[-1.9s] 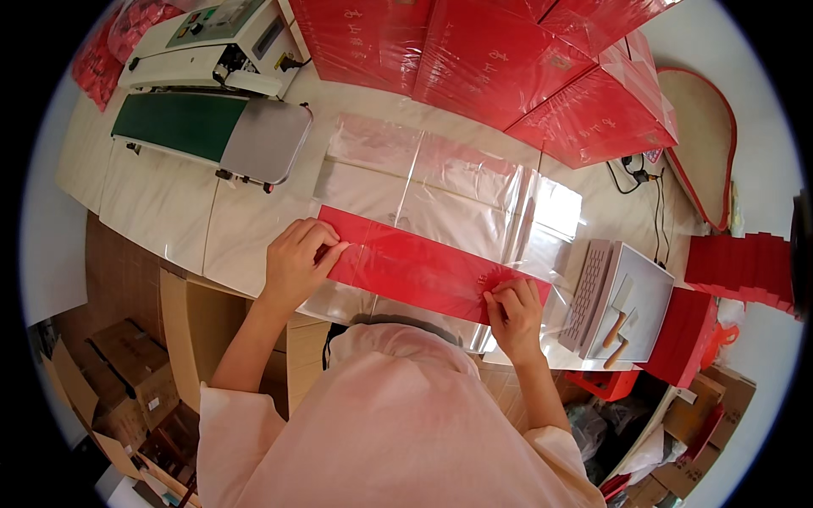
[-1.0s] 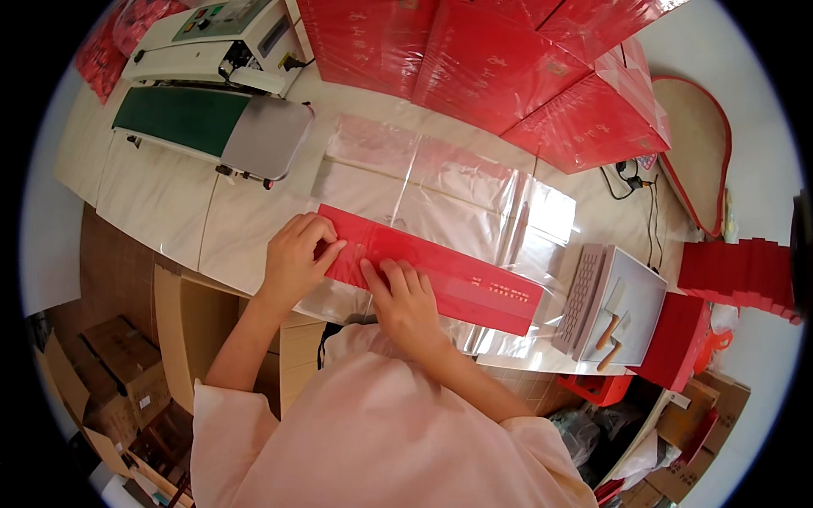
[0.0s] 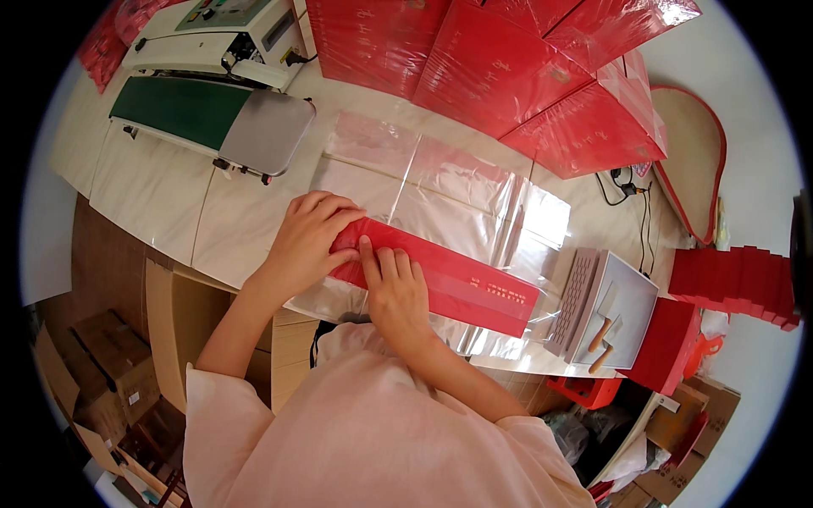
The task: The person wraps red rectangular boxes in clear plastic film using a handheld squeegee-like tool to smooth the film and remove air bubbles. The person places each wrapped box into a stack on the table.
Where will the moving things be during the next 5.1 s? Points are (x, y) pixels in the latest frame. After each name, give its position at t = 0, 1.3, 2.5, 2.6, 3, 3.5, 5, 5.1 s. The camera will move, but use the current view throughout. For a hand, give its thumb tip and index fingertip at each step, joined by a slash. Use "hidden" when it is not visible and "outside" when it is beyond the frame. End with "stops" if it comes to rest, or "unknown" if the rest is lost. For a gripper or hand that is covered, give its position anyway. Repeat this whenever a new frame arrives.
long metal scraper with wooden handle: (606, 311) (609, 310) (389, 285) (390, 281) (392, 269) (402, 253) (386, 282) (386, 282)
left hand: (348, 252)/(358, 218) (345, 238)/(344, 211) (360, 235)/(355, 218) (359, 227)/(356, 216) (348, 208)/(347, 208) (345, 204)/(347, 193) (327, 217)/(330, 199) (327, 217)/(331, 199)
right hand: (373, 278)/(372, 236) (598, 339)/(603, 340) (429, 302)/(431, 291) (431, 296)/(435, 289) (436, 287)/(441, 279) (443, 272)/(446, 260) (421, 313)/(425, 298) (420, 312)/(424, 299)

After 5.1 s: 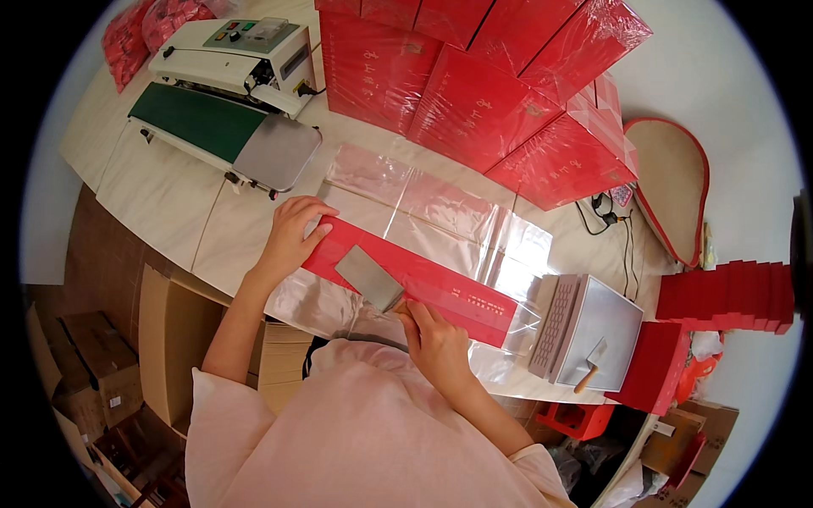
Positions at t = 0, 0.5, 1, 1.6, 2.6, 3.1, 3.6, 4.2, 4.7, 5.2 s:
long metal scraper with wooden handle: (376, 284) (377, 284) (509, 294) (583, 322) (589, 332) stops
short metal scraper with wooden handle: (597, 354) (597, 354) (597, 354) (597, 354) (592, 354) (600, 341) (403, 310) (421, 280) (463, 271) (418, 297)
left hand: (327, 229)/(332, 214) (327, 229)/(332, 213) (351, 248)/(348, 223) (323, 248)/(331, 216) (292, 228)/(278, 196) (291, 228)/(294, 229) (299, 223)/(297, 236) stops
right hand: (405, 318)/(410, 306) (408, 316)/(413, 305) (522, 333)/(521, 328) (581, 338)/(577, 342) (583, 368)/(588, 378) (602, 352)/(600, 349) (438, 333)/(445, 321) (453, 308)/(459, 299) (482, 303)/(490, 309) (417, 344)/(425, 348)

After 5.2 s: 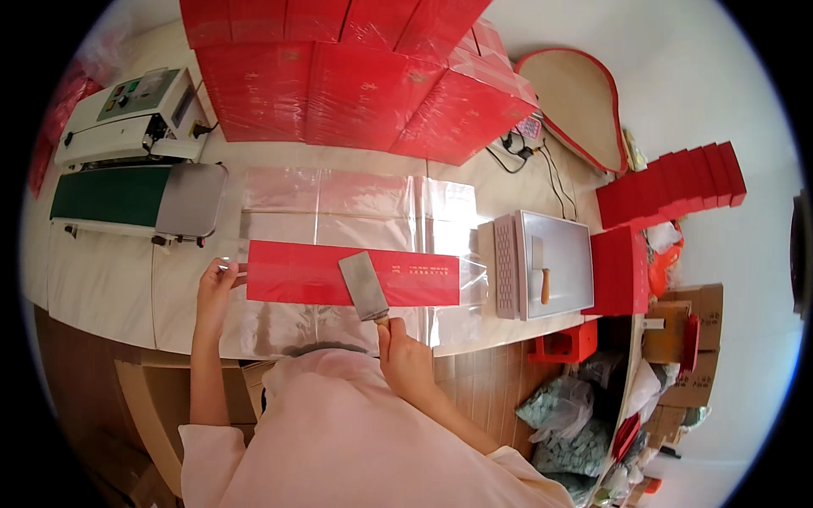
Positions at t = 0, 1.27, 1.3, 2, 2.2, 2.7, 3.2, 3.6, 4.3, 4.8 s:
short metal scraper with wooden handle: (365, 287) (452, 284) (452, 283) (476, 287) (448, 269) (287, 299) (286, 262) (290, 249) (360, 256) (347, 278)
right hand: (380, 331)/(389, 332) (456, 316)/(464, 327) (457, 316)/(464, 327) (474, 323)/(478, 323) (456, 311)/(461, 306) (327, 302)/(324, 292) (326, 266)/(325, 254) (330, 256)/(331, 250) (394, 285)/(398, 277) (381, 304)/(386, 297)

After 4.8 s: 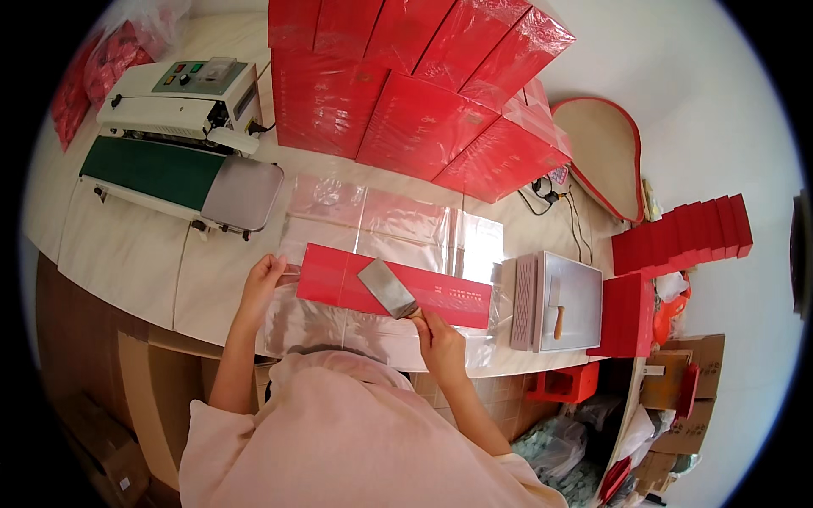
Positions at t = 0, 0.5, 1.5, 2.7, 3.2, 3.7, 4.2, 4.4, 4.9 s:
short metal scraper with wooden handle: (389, 291) (470, 292) (567, 326) (570, 319) stops
left hand: (282, 256)/(281, 272) (272, 252)/(270, 253) (301, 288)/(324, 267) (265, 249)/(267, 253) (289, 262)/(293, 271) (284, 263)/(286, 273) (281, 262)/(286, 272) (280, 264)/(285, 274) (251, 251)/(260, 253)
right hand: (418, 319)/(423, 313) (480, 322)/(481, 321) (561, 344)/(552, 348) (493, 308)/(483, 310) (510, 305)/(502, 308) stops

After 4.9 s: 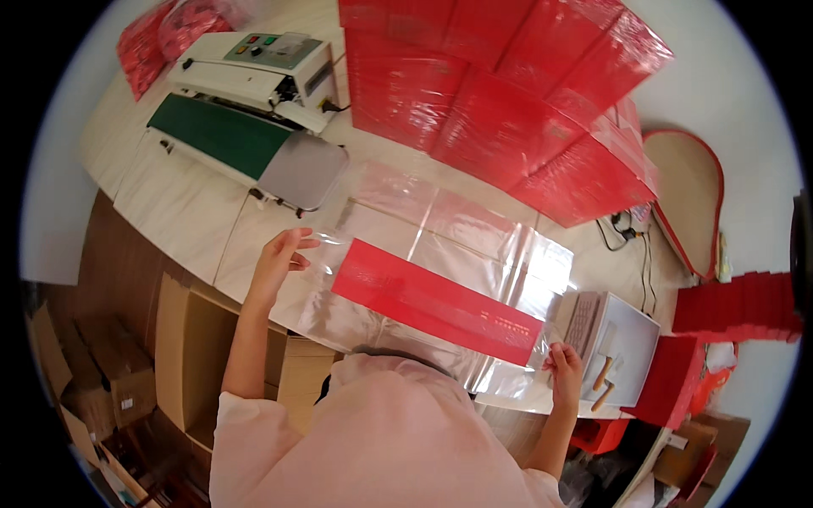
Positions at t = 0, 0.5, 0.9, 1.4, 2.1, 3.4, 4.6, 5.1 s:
red box wrapped in clear film: (434, 305) (425, 300) (431, 298) (423, 275) (400, 248) (439, 265) (443, 266) (430, 260)
long metal scraper with wooden handle: (607, 348) (607, 348) (607, 348) (607, 348) (607, 348) (533, 358) (493, 346) (521, 363)
left hand: (297, 232)/(309, 235) (306, 236)/(306, 243) (273, 241)/(280, 242) (309, 265)/(335, 259) (278, 197)/(290, 162) (467, 296)/(450, 297) (454, 322)/(450, 316) (471, 305)/(463, 293)
right hand: (556, 346)/(549, 348) (578, 350)/(570, 348) (433, 328)/(458, 280) (422, 329)/(439, 268) (474, 324)/(516, 290) (547, 382)/(556, 371) (520, 374)/(533, 364) (554, 396)/(565, 379)

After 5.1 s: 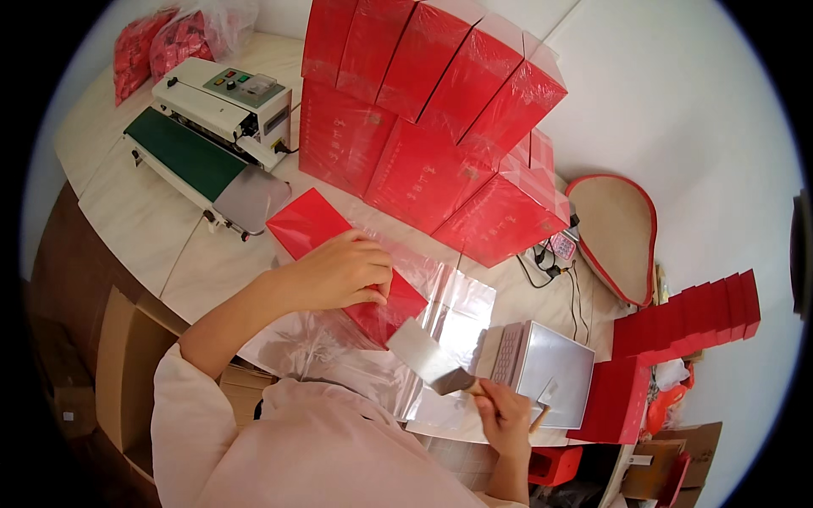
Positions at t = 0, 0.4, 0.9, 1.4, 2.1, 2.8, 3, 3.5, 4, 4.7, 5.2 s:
red box wrapped in clear film: (346, 264) (348, 259) (347, 268) (348, 267) (353, 266) (358, 274) (358, 274) (333, 269) (333, 271) (378, 303) (356, 262)
long metal scraper with wooden handle: (429, 359) (398, 338) (400, 324) (411, 328) (428, 300) (479, 350) (549, 350) (544, 368) stops
left hand: (381, 305)/(374, 295) (377, 280)/(374, 275) (371, 270)/(375, 270) (370, 266)/(374, 265) (403, 287)/(423, 259) (338, 209)/(331, 206) (238, 169)/(247, 170) (259, 191)/(288, 197) (244, 267)/(258, 260) (304, 235)/(325, 219) (292, 206)/(294, 177)
right hand: (469, 397)/(478, 380) (438, 382)/(445, 365) (437, 377)/(443, 360) (443, 377)/(452, 361) (442, 344)/(449, 334) (509, 373)/(504, 370) (555, 374)/(544, 382) (510, 374)/(521, 375) (379, 317)/(409, 304) (424, 358)/(415, 340) (468, 335)/(484, 328)

